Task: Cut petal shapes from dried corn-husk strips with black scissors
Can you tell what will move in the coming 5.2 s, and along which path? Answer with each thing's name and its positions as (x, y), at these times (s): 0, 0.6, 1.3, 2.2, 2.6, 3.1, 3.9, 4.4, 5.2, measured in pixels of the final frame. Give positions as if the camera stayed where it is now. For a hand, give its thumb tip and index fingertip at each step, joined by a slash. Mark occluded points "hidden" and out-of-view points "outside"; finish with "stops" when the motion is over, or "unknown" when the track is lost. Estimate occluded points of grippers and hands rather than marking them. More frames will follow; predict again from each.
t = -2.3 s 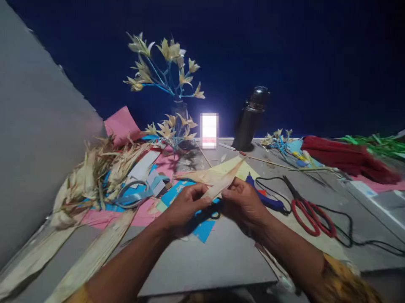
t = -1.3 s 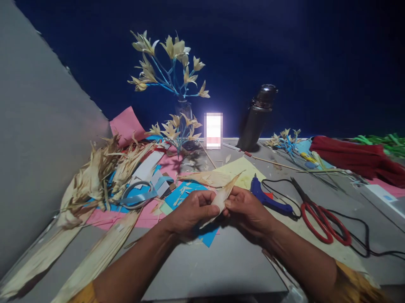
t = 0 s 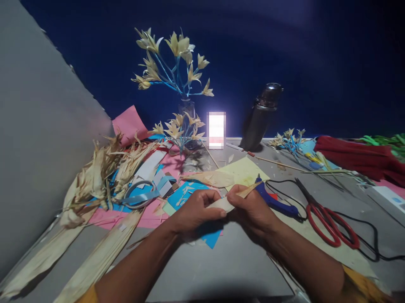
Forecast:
dried corn-husk strip: (226, 203) (228, 200) (227, 203) (230, 210) (232, 200) (233, 198) (232, 190) (224, 194) (231, 207)
left hand: (230, 215)/(219, 210) (220, 209)/(211, 207) (221, 210)/(219, 205) (232, 219)/(222, 216) (226, 210)/(217, 208) (227, 209)/(218, 207) (227, 205)/(218, 206) (230, 208)/(221, 209) (150, 184)/(146, 193)
right hand: (229, 198)/(233, 201) (235, 195)/(238, 197) (234, 195)/(238, 197) (230, 205)/(235, 206) (245, 192)/(234, 190) (239, 196)/(230, 194) (231, 202)/(222, 197) (223, 208)/(228, 212) (228, 197)/(236, 209)

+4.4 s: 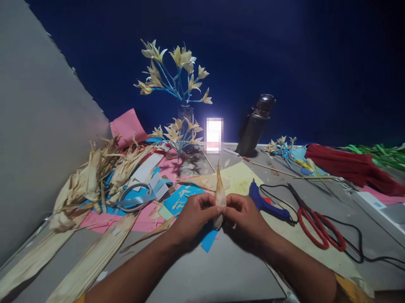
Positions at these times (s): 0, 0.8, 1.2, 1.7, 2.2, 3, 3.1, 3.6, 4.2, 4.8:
dried corn-husk strip: (220, 197) (227, 210) (223, 215) (229, 197) (227, 203) (226, 200) (227, 201) (223, 204) (224, 207) (222, 210)
long corn-husk offcut: hidden (164, 185) (180, 190) stops
left hand: (226, 210)/(217, 211) (149, 185)/(144, 194) (223, 214)/(216, 210) (230, 206)/(220, 209) (223, 210)/(217, 210) (222, 208)/(215, 208) (222, 208)/(216, 209) (224, 211)/(217, 211) (225, 214)/(218, 214) (224, 216)/(217, 214)
right hand: (219, 211)/(223, 215) (224, 200)/(231, 212) (223, 201)/(227, 209) (225, 200)/(230, 204) (239, 197)/(234, 195) (229, 203)/(228, 193) (229, 203)/(228, 196) (224, 207)/(227, 204) (231, 205)/(226, 198) (230, 200)/(228, 196)

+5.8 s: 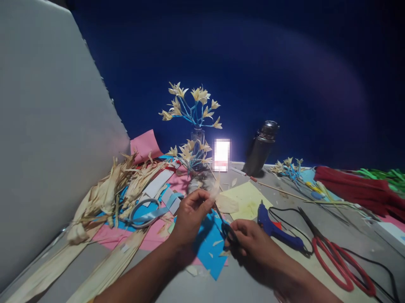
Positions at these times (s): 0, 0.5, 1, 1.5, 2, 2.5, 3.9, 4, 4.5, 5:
dried corn-husk strip: (214, 193) (218, 198) (222, 204) (222, 204) (222, 204) (231, 227) (206, 199) stops
small black scissors: (223, 223) (230, 219) (230, 217) (230, 217) (233, 213) (248, 207) (231, 223) (231, 223) (230, 230) (229, 231)
left hand: (214, 199)/(211, 205) (219, 205)/(217, 200) (224, 211)/(219, 203) (224, 213)/(220, 204) (223, 209)/(221, 212) (233, 232)/(222, 233) (205, 198)/(201, 198) (205, 199)/(202, 199) (207, 201)/(207, 201) (206, 201)/(205, 201)
right hand: (226, 230)/(229, 241) (231, 231)/(228, 240) (229, 229)/(229, 241) (228, 230)/(228, 240) (239, 216)/(231, 237) (236, 224)/(238, 222) (238, 239)/(231, 246) (238, 240)/(231, 247) (234, 250)/(235, 258) (231, 253)/(234, 258)

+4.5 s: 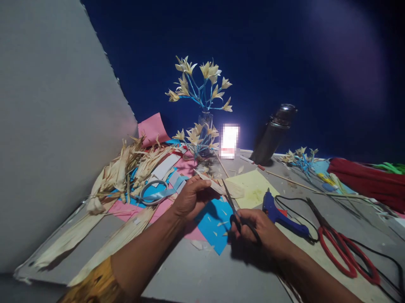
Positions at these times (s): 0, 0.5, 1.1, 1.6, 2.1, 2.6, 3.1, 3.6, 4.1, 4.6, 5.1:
dried corn-husk strip: (212, 184) (211, 184) (209, 183) (226, 193) (234, 205) (237, 220) (227, 199) (227, 189) stops
small black scissors: (235, 212) (234, 213) (233, 214) (256, 192) (259, 194) (249, 199) (252, 188) (233, 204) stops
left hand: (213, 183)/(212, 184) (212, 184)/(211, 184) (212, 184)/(210, 183) (231, 197)/(227, 196) (232, 199)/(229, 198) (238, 223)/(234, 223) (231, 196)/(224, 197) (229, 194)/(221, 188) stops
right hand: (239, 230)/(238, 237) (236, 233)/(237, 237) (230, 232)/(239, 239) (240, 206)/(243, 197) (242, 209)/(245, 201) (237, 221)/(240, 214) (249, 192)/(240, 198) (236, 215)/(229, 228) (233, 216)/(231, 229) (234, 217)/(232, 229) (231, 217)/(234, 228)

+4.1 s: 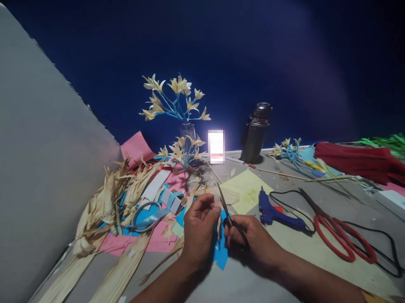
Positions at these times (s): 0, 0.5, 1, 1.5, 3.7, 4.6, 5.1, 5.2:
small black scissors: (228, 216) (227, 218) (227, 217) (232, 209) (226, 219) (227, 224) stops
left hand: (221, 206)/(213, 199) (220, 207)/(213, 199) (220, 207)/(214, 198) (223, 211)/(218, 200) (217, 202)/(211, 205) (217, 206)/(210, 209) stops
right hand: (228, 230)/(230, 242) (228, 231)/(231, 242) (226, 231)/(233, 240) (230, 222)/(230, 233) (224, 233)/(230, 244) (224, 239)/(234, 247) unknown

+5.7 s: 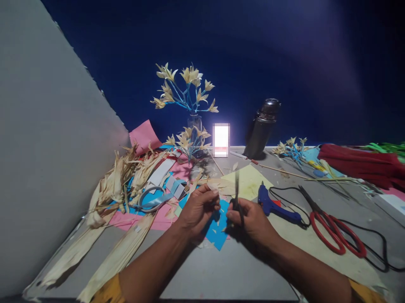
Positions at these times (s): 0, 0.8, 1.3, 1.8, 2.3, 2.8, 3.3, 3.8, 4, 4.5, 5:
dried corn-husk strip: (218, 193) (233, 214) (219, 192) (220, 193) (220, 195) (227, 206) (233, 209) stops
small black scissors: (237, 198) (248, 192) (227, 205) (227, 206) (227, 206) (246, 191) (250, 192) (254, 191) stops
left hand: (221, 194)/(214, 195) (234, 214)/(227, 216) (220, 192)/(216, 196) (220, 192)/(217, 196) (219, 192)/(216, 197) (228, 207)/(223, 210) (236, 209)/(232, 213) (239, 216)/(235, 211) (239, 216)/(231, 215) (236, 215)/(229, 217) (234, 211)/(230, 214)
right hand: (225, 213)/(230, 214) (235, 211)/(237, 207) (227, 214)/(225, 230) (223, 217)/(228, 231) (223, 218)/(230, 232) (231, 207)/(233, 205) (234, 207)/(237, 203) (237, 205)/(239, 204) stops

